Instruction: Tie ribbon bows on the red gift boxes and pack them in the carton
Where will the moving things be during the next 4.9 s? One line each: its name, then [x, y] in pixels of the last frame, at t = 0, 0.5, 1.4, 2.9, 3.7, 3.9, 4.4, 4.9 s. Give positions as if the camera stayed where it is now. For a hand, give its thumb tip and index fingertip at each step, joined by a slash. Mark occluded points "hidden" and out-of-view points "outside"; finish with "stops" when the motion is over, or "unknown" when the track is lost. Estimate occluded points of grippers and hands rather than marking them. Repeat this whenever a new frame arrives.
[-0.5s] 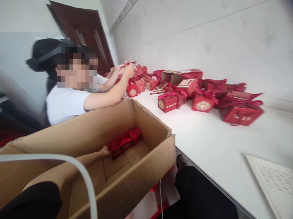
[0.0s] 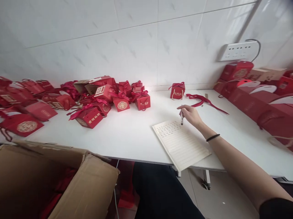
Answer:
black and clear pen: [182, 117] [188, 116] [193, 119] [192, 119] [184, 118] stops
right hand: [182, 111]/[176, 111] [176, 119]/[179, 121] [177, 125]/[185, 128] [179, 126]/[185, 129] [191, 114]/[185, 108] [184, 116]/[181, 114] [178, 119]/[176, 123] [179, 119]/[176, 122]

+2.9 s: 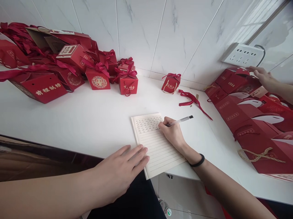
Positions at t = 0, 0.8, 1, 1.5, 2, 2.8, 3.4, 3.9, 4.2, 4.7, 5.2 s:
red gift box with red cord handle: [129, 84] [129, 84] [129, 84] [129, 84] [128, 85] [118, 113] [121, 119] [120, 122] [119, 122] [119, 122] [117, 120]
black and clear pen: [180, 120] [170, 116] stops
left hand: [130, 185]/[148, 160] [132, 187]/[148, 159] [129, 171]/[143, 140] [114, 88]/[113, 75] [128, 85]/[123, 72] [117, 127]/[120, 97] [114, 109]/[115, 100] [119, 121]/[118, 117] [119, 120]/[116, 120] [118, 119]/[115, 119] [117, 116]/[113, 103]
right hand: [161, 124]/[167, 129] [178, 113]/[173, 105] [170, 113]/[167, 110] [162, 116]/[159, 119] [163, 115]/[159, 118] [127, 125]/[135, 109] [136, 109]/[139, 118] [134, 107]/[136, 119] [135, 106]/[135, 117] [141, 99]/[136, 105] [128, 112]/[142, 125]

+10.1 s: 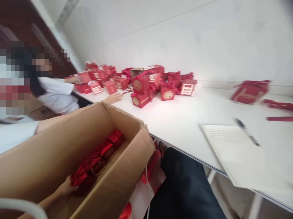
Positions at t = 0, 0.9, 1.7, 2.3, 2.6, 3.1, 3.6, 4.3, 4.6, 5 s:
black and clear pen: [248, 132] [242, 128] [274, 145] [292, 143] [289, 143] outside outside [259, 137] stops

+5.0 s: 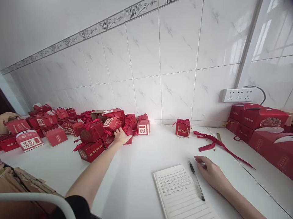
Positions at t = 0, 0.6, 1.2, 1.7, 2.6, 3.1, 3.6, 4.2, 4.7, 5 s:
red gift box with round gold emblem: [127, 136] [141, 189] [142, 210] [142, 210] [142, 215] [142, 216] [142, 217] [143, 210] [146, 205] [145, 203]
left hand: [131, 136]/[121, 128] [139, 209]/[132, 171] [140, 207]/[137, 187] [135, 186]/[130, 189] [132, 188]/[135, 177] [133, 183]/[135, 181] [139, 190]/[135, 194] [137, 196]/[140, 196] [141, 196]/[141, 198] [141, 198]/[142, 201]
right hand: [198, 162]/[194, 159] [209, 161]/[204, 156] [158, 200]/[156, 204] [159, 198]/[165, 214] [165, 207]/[165, 195] [163, 206]/[165, 202] [161, 207]/[163, 209] outside outside outside

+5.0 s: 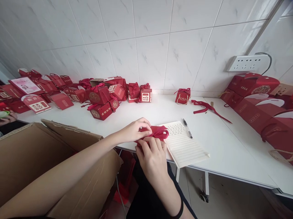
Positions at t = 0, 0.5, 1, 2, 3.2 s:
red gift box with round gold emblem: [153, 137] [153, 138] [153, 136] [152, 137] [151, 144]
left hand: [152, 133]/[151, 136] [149, 134]/[152, 137] [151, 135]/[151, 136] [151, 136]/[150, 136] [145, 129]/[142, 131]
right hand: [141, 144]/[139, 143] [141, 144]/[137, 144] [140, 144]/[137, 145] [137, 144]/[135, 148] [166, 133]/[167, 144]

